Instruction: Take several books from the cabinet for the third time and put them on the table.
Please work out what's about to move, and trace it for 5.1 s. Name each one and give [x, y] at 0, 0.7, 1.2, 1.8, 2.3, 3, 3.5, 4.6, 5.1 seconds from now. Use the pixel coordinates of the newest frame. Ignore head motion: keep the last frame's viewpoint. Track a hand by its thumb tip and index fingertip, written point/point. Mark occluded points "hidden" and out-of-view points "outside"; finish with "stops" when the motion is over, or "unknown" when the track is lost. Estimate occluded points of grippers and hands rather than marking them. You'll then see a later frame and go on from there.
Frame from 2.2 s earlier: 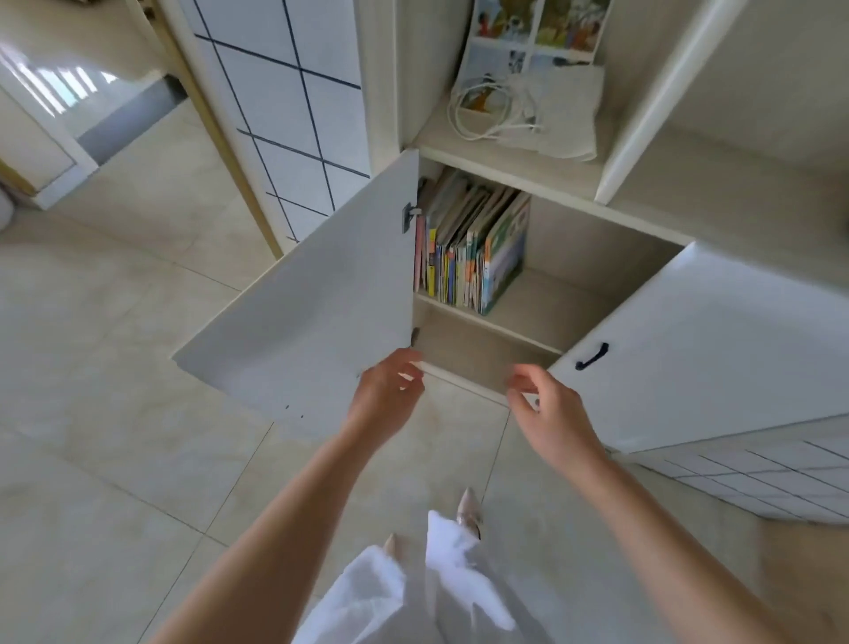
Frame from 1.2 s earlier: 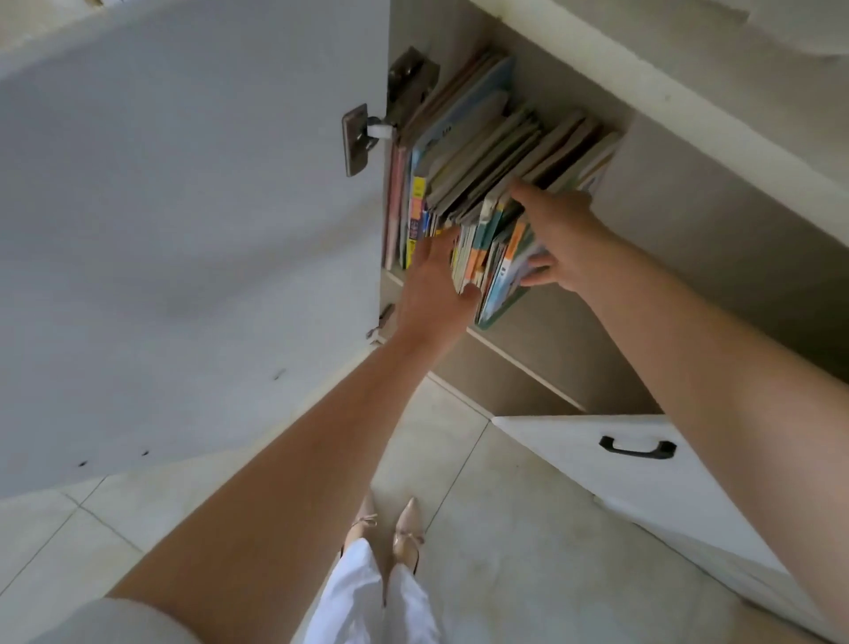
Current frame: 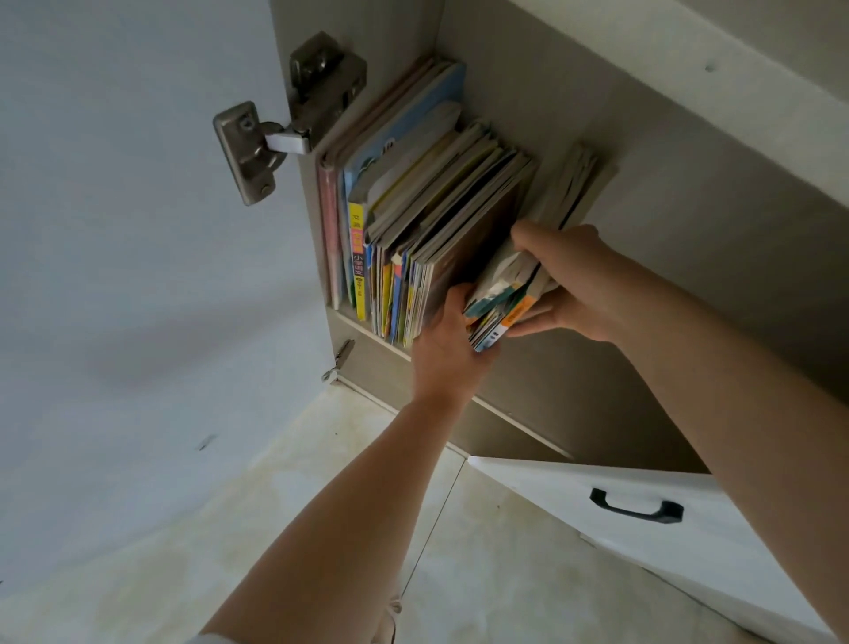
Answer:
stack of books with green and blue math textbook cover: [537, 252] [491, 342] [460, 376] [437, 386] [417, 521] outside hidden hidden hidden
left hand: [497, 334]/[468, 289] [446, 429]/[418, 392] [397, 453]/[366, 402] [377, 446]/[368, 398] outside/[320, 498] outside unknown
right hand: [502, 251]/[516, 252] [560, 333]/[532, 336] [506, 381]/[510, 314] [493, 403]/[491, 356] [531, 588]/[521, 494] outside unknown

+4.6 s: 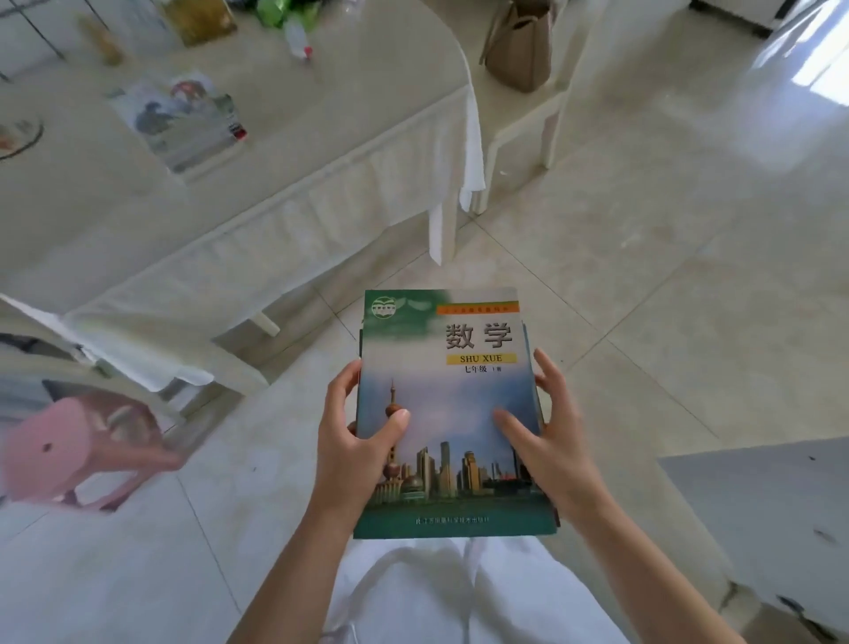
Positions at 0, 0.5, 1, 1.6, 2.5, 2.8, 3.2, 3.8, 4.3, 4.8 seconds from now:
stack of books with green and blue math textbook cover: [451, 412] [339, 312] [290, 191] [218, 139] [193, 127] [200, 136] [211, 149] [155, 79] [166, 92] [161, 94]
left hand: [406, 408]/[366, 360] [290, 309]/[250, 281] [240, 181]/[201, 162] [153, 120]/[128, 135] [176, 156]/[143, 129] [167, 136]/[136, 125] [175, 141]/[162, 158] [111, 72]/[105, 79] [120, 78]/[126, 103] [116, 80]/[121, 100]
right hand: [498, 412]/[530, 353] [367, 292]/[378, 243] [309, 154]/[324, 126] [226, 107]/[225, 107] [208, 97]/[181, 63] [238, 127]/[218, 95] [240, 130]/[238, 124] [173, 46]/[173, 51] [176, 60]/[187, 70] [174, 62]/[177, 68]

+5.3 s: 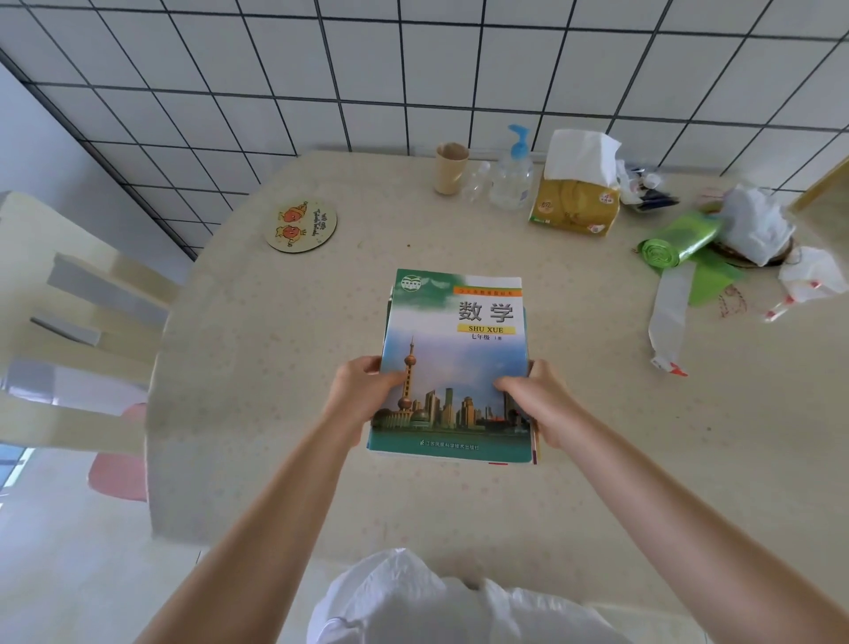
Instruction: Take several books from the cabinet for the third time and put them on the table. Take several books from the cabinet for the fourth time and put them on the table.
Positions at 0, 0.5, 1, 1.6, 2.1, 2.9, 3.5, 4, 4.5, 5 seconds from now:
left hand: [403, 372]/[400, 363] [405, 389]/[389, 359] [471, 415]/[479, 381] outside outside unknown
right hand: [494, 384]/[506, 377] [508, 387]/[519, 361] [533, 471]/[545, 436] outside unknown

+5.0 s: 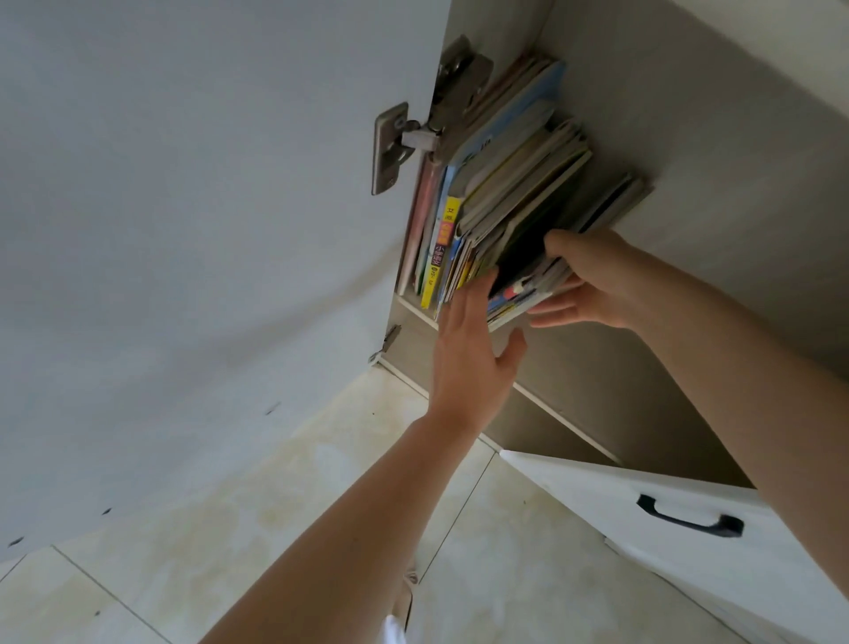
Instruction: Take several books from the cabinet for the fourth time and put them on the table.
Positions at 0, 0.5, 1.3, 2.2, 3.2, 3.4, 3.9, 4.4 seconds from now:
stack of thin picture books with brown frog cover: [544, 239] [540, 233] [553, 244] [562, 250] [534, 242] [533, 239] [545, 251] [560, 260]
left hand: [519, 324]/[493, 271] [519, 331]/[506, 268] [527, 333]/[500, 283] [531, 314]/[519, 277] [517, 312]/[456, 262] [515, 316]/[454, 259] [516, 342]/[478, 288] [524, 331]/[482, 284]
right hand: [540, 262]/[538, 265] [521, 225]/[558, 239] [544, 230]/[570, 241] [548, 272]/[571, 264] [533, 199]/[536, 240] [506, 207]/[527, 250] [527, 241]/[525, 270] [532, 261]/[538, 280]

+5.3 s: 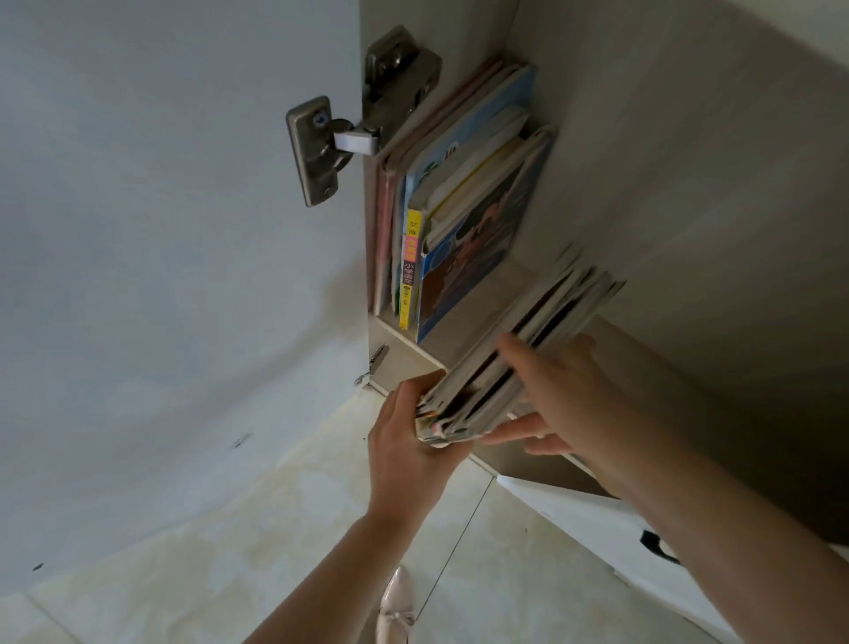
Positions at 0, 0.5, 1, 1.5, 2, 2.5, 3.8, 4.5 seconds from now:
stack of thin picture books with brown frog cover: [515, 348] [495, 356] [475, 351] [438, 504] hidden hidden hidden hidden
left hand: [484, 427]/[455, 384] [450, 434]/[424, 393] [428, 430]/[410, 391] [361, 552]/[333, 478] unknown
right hand: [491, 339]/[524, 345] [551, 365]/[533, 279] [540, 370]/[516, 321] [502, 436]/[489, 409] unknown

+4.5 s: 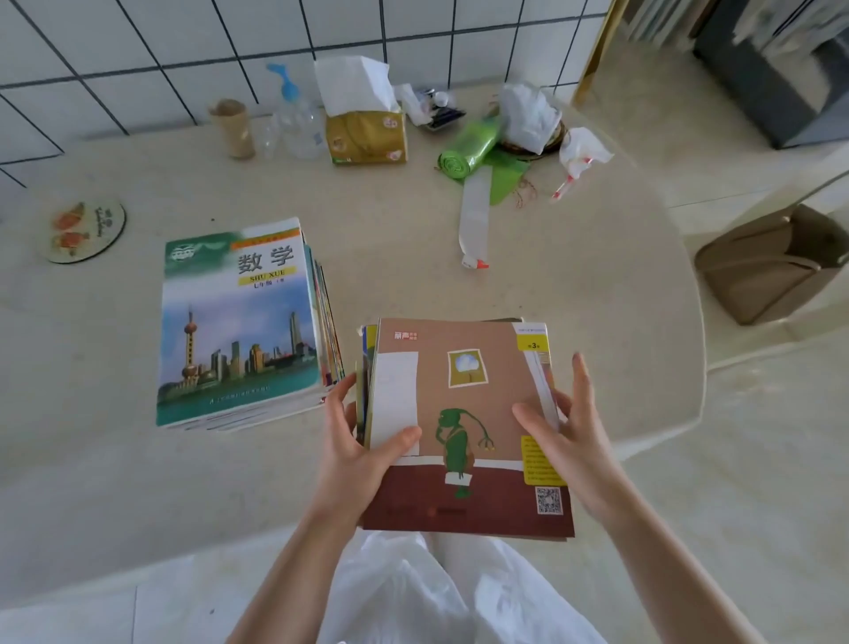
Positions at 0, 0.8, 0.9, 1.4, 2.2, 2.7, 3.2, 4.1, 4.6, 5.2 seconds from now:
stack of thin picture books with brown frog cover: [463, 425] [451, 349] [451, 358] [463, 385] [454, 374] [454, 337] [419, 320] [413, 314] stops
left hand: [420, 433]/[365, 375] [423, 389]/[365, 332] [421, 397]/[364, 331] [444, 424]/[371, 351] [429, 397]/[401, 385] [428, 357]/[391, 326] [392, 312]/[366, 325] [387, 314]/[345, 313] [410, 307]/[384, 287] [464, 402]/[479, 376]
right hand: [515, 406]/[574, 348] [511, 366]/[517, 312] [511, 373]/[514, 324] [513, 402]/[524, 310] [505, 391]/[505, 357] [510, 331]/[505, 309] [460, 291]/[460, 302] [450, 308]/[447, 297] [493, 319]/[495, 299] [523, 440]/[531, 415]

